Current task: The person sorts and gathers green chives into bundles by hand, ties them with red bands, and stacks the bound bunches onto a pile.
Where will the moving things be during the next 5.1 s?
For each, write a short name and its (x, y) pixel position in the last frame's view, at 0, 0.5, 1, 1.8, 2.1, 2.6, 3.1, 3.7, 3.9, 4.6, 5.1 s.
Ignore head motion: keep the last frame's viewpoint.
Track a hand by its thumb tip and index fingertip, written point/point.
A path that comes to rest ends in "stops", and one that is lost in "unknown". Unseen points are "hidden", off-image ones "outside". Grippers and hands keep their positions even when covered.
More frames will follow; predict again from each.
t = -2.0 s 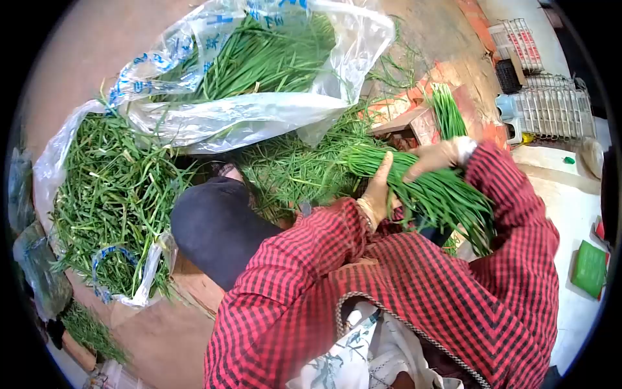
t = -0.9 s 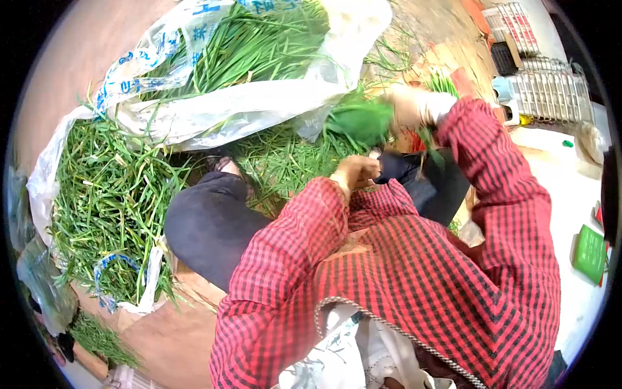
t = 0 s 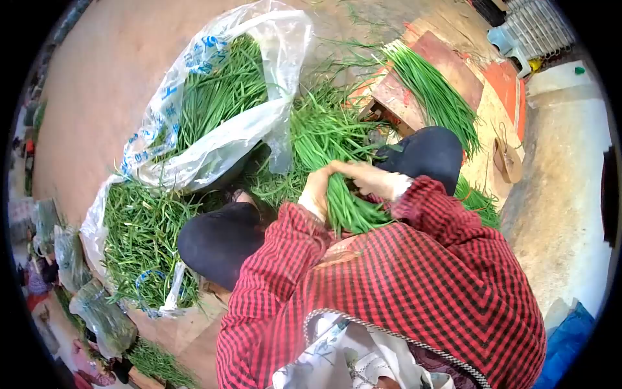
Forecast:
bunch of green chives: (332, 165) (308, 198) (276, 239) (271, 250) (295, 256) (300, 235) (267, 238) (292, 243) (291, 225) (316, 253) (278, 236)
left hand: (339, 164)/(352, 172) (321, 221)/(318, 204) (288, 296)/(280, 273) (274, 306)/(257, 275) (284, 288)/(273, 255) (282, 289)/(269, 255) (254, 300)/(233, 264) (273, 288)/(254, 251) (268, 287)/(246, 256) (268, 298)/(277, 271) (265, 292)/(248, 263)
right hand: (336, 163)/(336, 175) (306, 137)/(314, 131) (338, 102)/(344, 99) (332, 139)/(336, 131) (285, 247)/(266, 202) (301, 122)/(295, 135) (332, 150)/(329, 112) (291, 194)/(285, 196) (343, 109)/(330, 122) (310, 225)/(317, 217) (354, 129)/(354, 125)

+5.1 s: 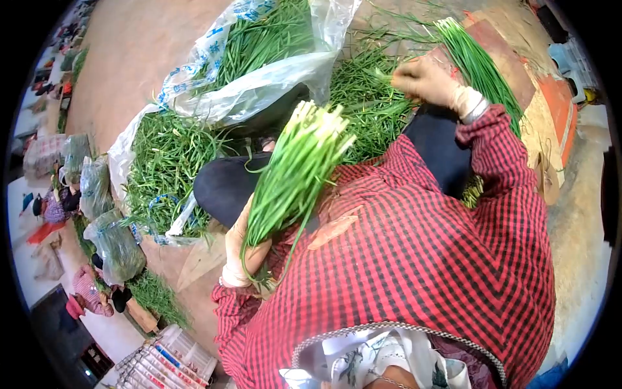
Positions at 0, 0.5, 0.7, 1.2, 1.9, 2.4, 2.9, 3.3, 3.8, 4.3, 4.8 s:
bunch of green chives: (294, 175) (283, 166) (290, 162) (288, 160) (296, 167) (299, 169) (306, 162) (286, 160) (303, 156) (283, 146) (282, 144)
left hand: (268, 230)/(258, 195) (276, 229)/(274, 211) (282, 229)/(283, 222) (285, 227)/(283, 209) (277, 245)/(274, 223) (287, 244)/(285, 217) (297, 231)/(296, 206) (279, 227)/(277, 211) (289, 228)/(287, 211) (270, 208)/(296, 199) (270, 220)/(273, 231)
right hand: (392, 84)/(393, 83) (338, 106)/(333, 83) (326, 114)/(327, 78) (342, 85)/(339, 64) (361, 89)/(351, 70) (375, 68)/(377, 62) (328, 86)/(319, 87) (395, 61)/(396, 55) (352, 49)/(340, 58) (324, 128)/(319, 108) (396, 42)/(385, 42)

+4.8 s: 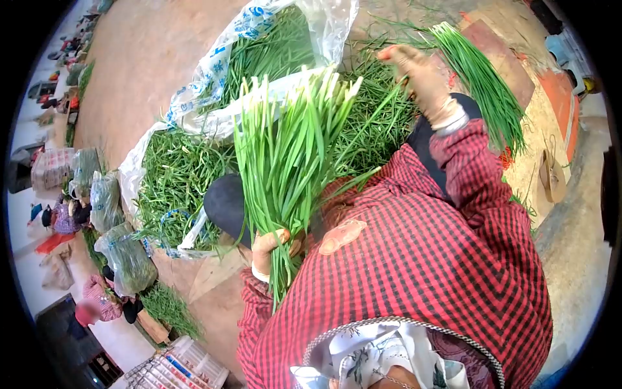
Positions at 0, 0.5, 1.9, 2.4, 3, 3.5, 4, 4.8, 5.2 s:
bunch of green chives: (287, 160) (280, 142) (366, 104) (355, 109) (364, 100) (365, 103) (349, 115) (337, 99) (326, 132)
left hand: (278, 233)/(281, 243) (300, 200)/(293, 183) (327, 68)/(316, 59) (250, 53)/(245, 46) (296, 105)/(292, 97) (223, 94)/(222, 89) (255, 59)/(266, 57) (288, 136)/(286, 94) (255, 116)/(273, 91)
right hand: (390, 54)/(380, 54) (323, 143)/(299, 113) (384, 158)/(357, 128) (390, 159)/(362, 129) (391, 144)/(365, 109) (395, 154)/(369, 117) (382, 169)/(356, 145) (367, 148)/(361, 92) (349, 129)/(340, 106)

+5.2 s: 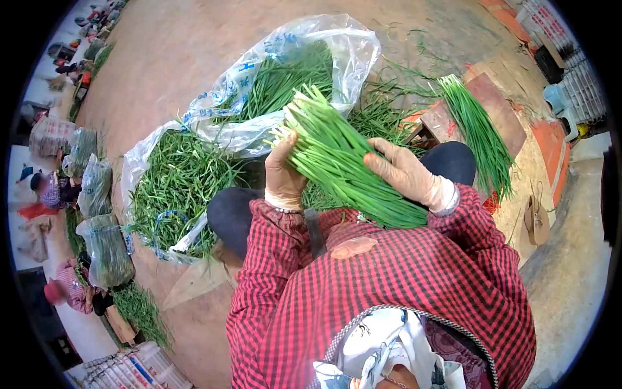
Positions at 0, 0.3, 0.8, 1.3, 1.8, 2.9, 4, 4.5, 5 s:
bunch of green chives: (345, 160) (351, 158) (349, 174) (372, 177) (252, 163) (297, 159) (389, 89) (511, 71) (470, 117)
left hand: (287, 135)/(303, 116) (320, 122)/(323, 105) (332, 122)/(325, 99) (307, 101)/(333, 90) (149, 146)/(145, 112) (244, 108)/(237, 84) (416, 70)/(378, 10) (477, 60)/(460, 45) (463, 129)/(455, 110)
right hand: (368, 160)/(359, 140) (346, 131)/(347, 113) (347, 153)/(352, 138) (284, 126)/(281, 71) (393, 156)/(393, 140) (308, 147)/(314, 135) (363, 156)/(387, 36) (511, 86)/(507, 53) (465, 94)/(470, 88)

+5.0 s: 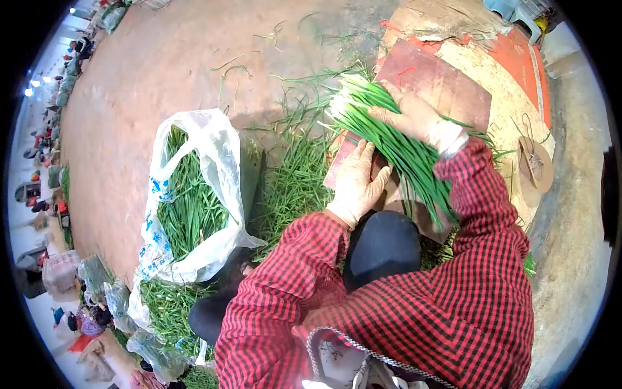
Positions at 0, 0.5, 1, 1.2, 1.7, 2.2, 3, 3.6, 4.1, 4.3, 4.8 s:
bunch of green chives: hidden hidden hidden hidden hidden hidden (181, 263) (163, 263) (156, 256) (139, 234) (135, 229)
clear plastic bag with blue print holding chives: (194, 199) (194, 199) (191, 210) (192, 211) (165, 237) (171, 228) (165, 235) (161, 239) (190, 233) stops
left hand: (386, 171)/(368, 142) (234, 226)/(231, 209) (201, 267)/(206, 270) (182, 258)/(187, 251) (148, 274)/(144, 271) (167, 275)/(172, 274) (160, 281)/(159, 278) (154, 269)/(153, 259) (158, 246)/(162, 232) (191, 233)/(179, 225) (175, 239)/(176, 234)
right hand: (371, 118)/(382, 87) (375, 113)/(385, 81) (197, 236)/(193, 224) (178, 229)/(174, 218) (165, 243)/(159, 231) (200, 252)/(196, 247) (178, 269)/(175, 258) (170, 271)/(152, 254) (162, 266)/(145, 241) (134, 235)/(123, 210) (48, 255)/(44, 174)

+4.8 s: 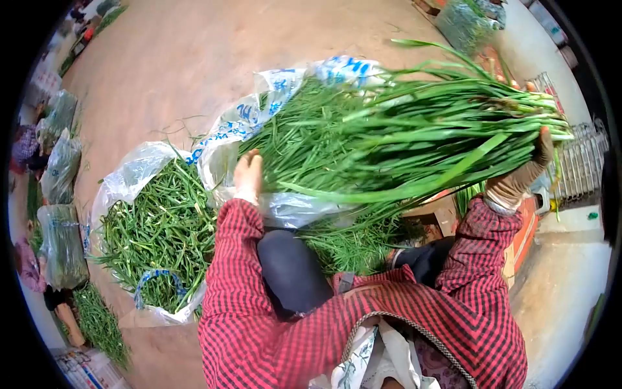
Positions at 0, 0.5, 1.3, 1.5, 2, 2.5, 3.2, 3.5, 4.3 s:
bunch of green chives: (428, 131) (455, 248) (432, 258) (402, 246) (394, 240) (403, 227) (402, 239) (401, 248) (436, 251)
left hand: (257, 155)/(256, 151) (451, 254)/(458, 214) (420, 245)/(441, 254) (397, 231)/(424, 233) (431, 241)/(442, 243) (420, 263)/(428, 272) (394, 232)/(414, 246) (401, 251)/(404, 255) (410, 321)/(414, 295)
right hand: (546, 128)/(525, 85) (490, 333)/(496, 167) (444, 268)/(435, 240) (407, 249)/(399, 227) (412, 237)/(412, 224) (433, 223)/(429, 211) (415, 267)/(422, 246) (392, 296)/(401, 270) (501, 230)/(486, 211)

